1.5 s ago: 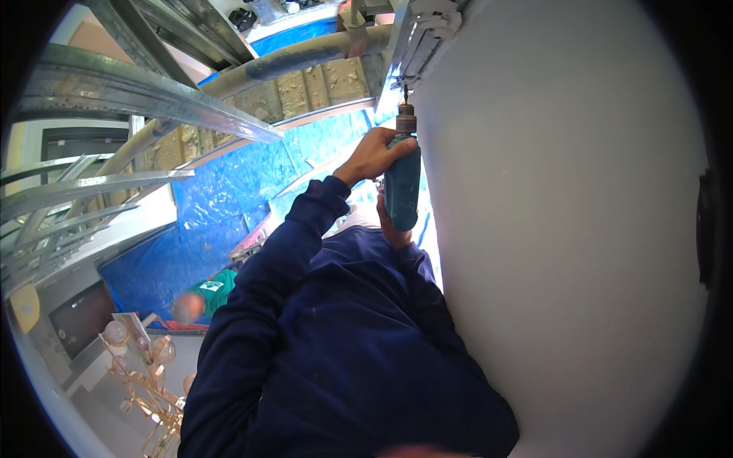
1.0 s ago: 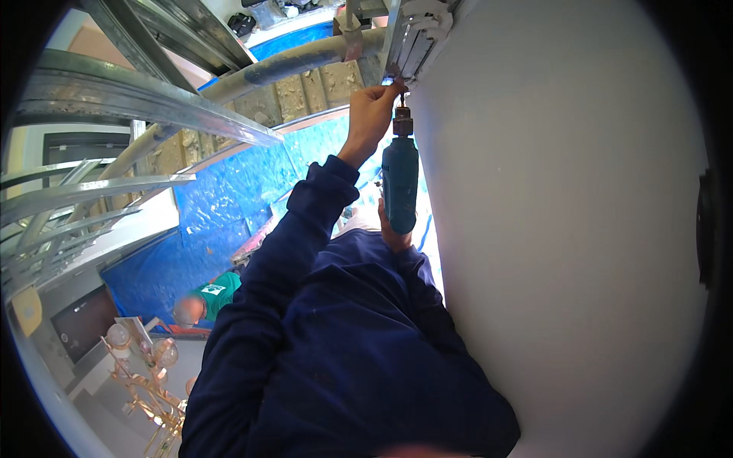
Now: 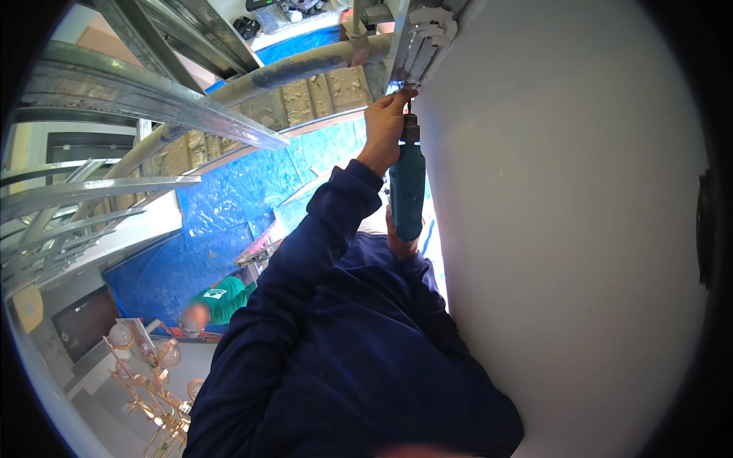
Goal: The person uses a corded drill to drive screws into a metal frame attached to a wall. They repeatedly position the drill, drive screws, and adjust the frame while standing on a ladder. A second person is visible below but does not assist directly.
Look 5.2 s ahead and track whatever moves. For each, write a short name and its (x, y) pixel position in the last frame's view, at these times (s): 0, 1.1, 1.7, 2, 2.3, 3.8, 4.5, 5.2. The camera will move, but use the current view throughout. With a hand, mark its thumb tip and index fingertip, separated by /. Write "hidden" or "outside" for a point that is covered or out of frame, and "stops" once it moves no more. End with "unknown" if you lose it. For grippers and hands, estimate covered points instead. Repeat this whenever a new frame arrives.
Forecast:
teal corded drill: (408, 184) (418, 200) (417, 186) (416, 187) (418, 186) (420, 185) (422, 185) (415, 187)
left hand: (410, 91)/(416, 98) (348, 138)/(346, 151) (362, 141)/(362, 151) (366, 143)/(381, 137) (365, 145)/(379, 138) (393, 105)/(404, 110) (406, 140)/(403, 162) (410, 150)/(413, 160)
right hand: (388, 215)/(396, 205) (399, 235)/(407, 229) (402, 219)/(405, 216) (401, 219)/(406, 215) (403, 219)/(406, 216) (402, 221)/(405, 214) (400, 222)/(405, 208) (400, 223)/(405, 215)

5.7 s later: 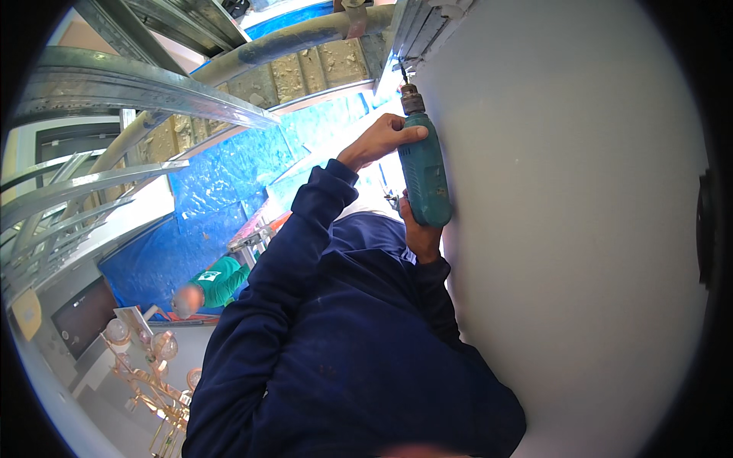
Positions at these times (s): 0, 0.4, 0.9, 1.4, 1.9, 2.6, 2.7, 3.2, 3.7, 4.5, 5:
teal corded drill: (424, 164) (423, 165) (422, 165) (422, 166) (421, 169) (428, 188) (427, 187) (429, 185) (429, 184) (427, 184) (452, 167)
left hand: (428, 133)/(420, 144) (428, 133)/(423, 143) (422, 131)/(415, 145) (395, 76)/(399, 88) (397, 68)/(405, 74) (397, 70)/(411, 71) (400, 68)/(413, 72) (403, 71)/(410, 75) (405, 69)/(414, 74) (355, 99)/(361, 113) (408, 73)/(440, 102)
right hand: (402, 203)/(407, 191) (402, 202)/(406, 194) (400, 201)/(405, 191) (403, 203)/(406, 195) (403, 206)/(407, 198) (408, 224)/(412, 219) (407, 223)/(412, 218) (408, 221)/(413, 218) (407, 222)/(413, 217) (407, 221)/(412, 216) (416, 205)/(425, 191)

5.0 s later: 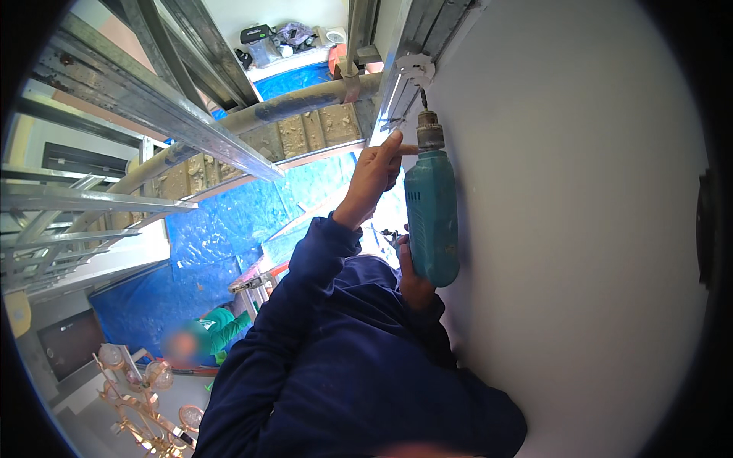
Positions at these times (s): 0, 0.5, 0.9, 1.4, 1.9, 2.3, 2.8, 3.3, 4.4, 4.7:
teal corded drill: (432, 210) (427, 205) (432, 205) (429, 207) (423, 205) (426, 204) (424, 206) (423, 207) (460, 181) (456, 167)
curved white plaster chunk: (416, 66) (416, 66) (416, 66) (416, 66) (416, 66) (416, 66) (416, 66) (443, 112) hidden hidden
left hand: (392, 132)/(418, 154) (421, 154)/(428, 174) (428, 157)/(430, 172) (424, 155)/(427, 173) (421, 153)/(426, 170) (423, 152)/(426, 170) (393, 91)/(411, 106) (414, 86)/(423, 91) (399, 87)/(403, 110) (416, 75)/(443, 89)
right hand: (403, 245)/(410, 232) (398, 239)/(401, 231) (404, 237)/(406, 231) (402, 238)/(404, 229) (401, 237)/(404, 226) (396, 236)/(401, 226) (395, 238)/(396, 229) (394, 243)/(395, 234) (413, 234)/(431, 216) (418, 227)/(435, 212)

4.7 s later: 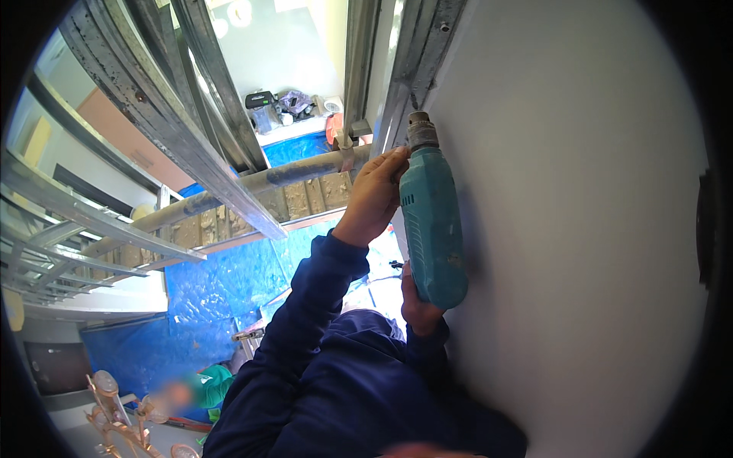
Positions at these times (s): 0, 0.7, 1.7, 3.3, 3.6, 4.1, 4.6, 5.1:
teal corded drill: (432, 218) (443, 222) (467, 221) (459, 237) (470, 230) (469, 198) (472, 195) (465, 192)
left hand: (396, 145)/(417, 155) (407, 139)/(433, 179) (424, 135)/(458, 175) (392, 80)/(414, 86) (373, 94)/(378, 98) (416, 79)/(443, 97) (441, 78)/(465, 115) (434, 68)/(457, 105)
right hand: (406, 272)/(418, 258) (412, 271)/(422, 257) (431, 280)/(460, 254) (428, 296)/(446, 274) (426, 284)/(444, 264) (422, 253)/(440, 237) (424, 251)/(444, 234) (414, 252)/(431, 233)

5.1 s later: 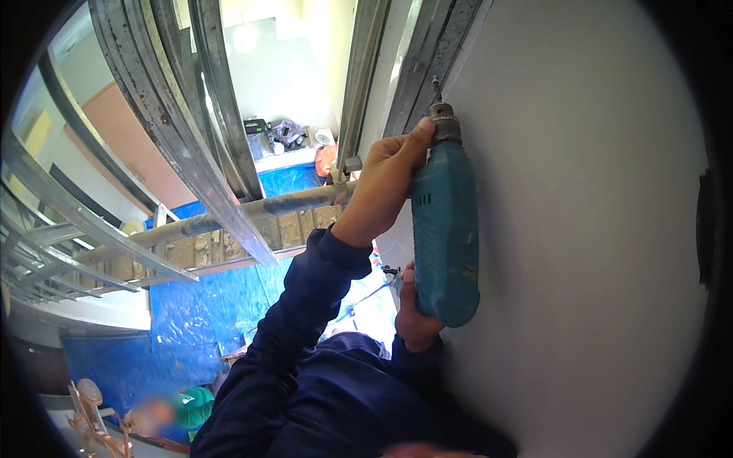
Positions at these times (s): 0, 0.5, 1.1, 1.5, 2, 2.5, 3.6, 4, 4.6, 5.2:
teal corded drill: (446, 224) (447, 231) (421, 264) (517, 165) (557, 79) (557, 77) (567, 79) (575, 82) (638, 82) (642, 95)
left hand: (423, 117)/(441, 148) (418, 79)/(439, 96) (387, 77)/(402, 88) (398, 51)/(399, 73) (476, 6)/(502, 47) (481, 7)/(495, 49) (488, 7)/(505, 42) (495, 6)/(509, 40) outside/(545, 38) outside
right hand: (400, 278)/(415, 262) (408, 279)/(422, 270) (393, 301)/(399, 294) (451, 231)/(488, 209) (486, 140)/(525, 123) (491, 138)/(520, 124) (503, 140)/(536, 123) (511, 139)/(544, 122) (610, 130)/(591, 145) (603, 156)/(593, 150)

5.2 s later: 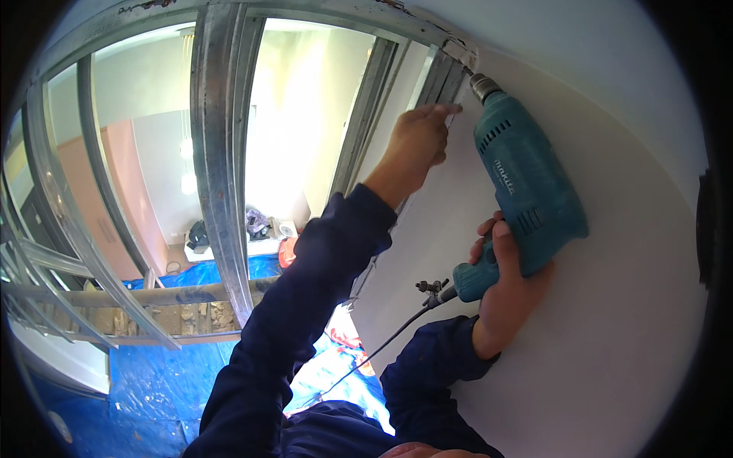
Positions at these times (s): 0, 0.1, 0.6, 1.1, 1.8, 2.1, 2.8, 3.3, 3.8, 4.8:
teal corded drill: (528, 180) (527, 182) (517, 187) (495, 238) (508, 161) (512, 157) (510, 158) (522, 153) (537, 150) (531, 161)
left hand: (445, 106)/(463, 114) (446, 90)/(463, 97) (455, 66)/(459, 71) (409, 109)/(417, 110) (286, 263)/(290, 274) (286, 278)/(289, 281) (292, 280)/(294, 280) (292, 284)/(292, 279) (308, 267)/(318, 260) (425, 116)/(439, 96)
right hand: (503, 220)/(501, 218) (499, 224)/(497, 220) (484, 232)/(482, 227) (461, 285)/(477, 264) (476, 199)/(470, 212) (480, 196)/(474, 206) (482, 199)/(475, 202) (498, 188)/(490, 201) (521, 180)/(511, 205) (511, 197)/(504, 192)

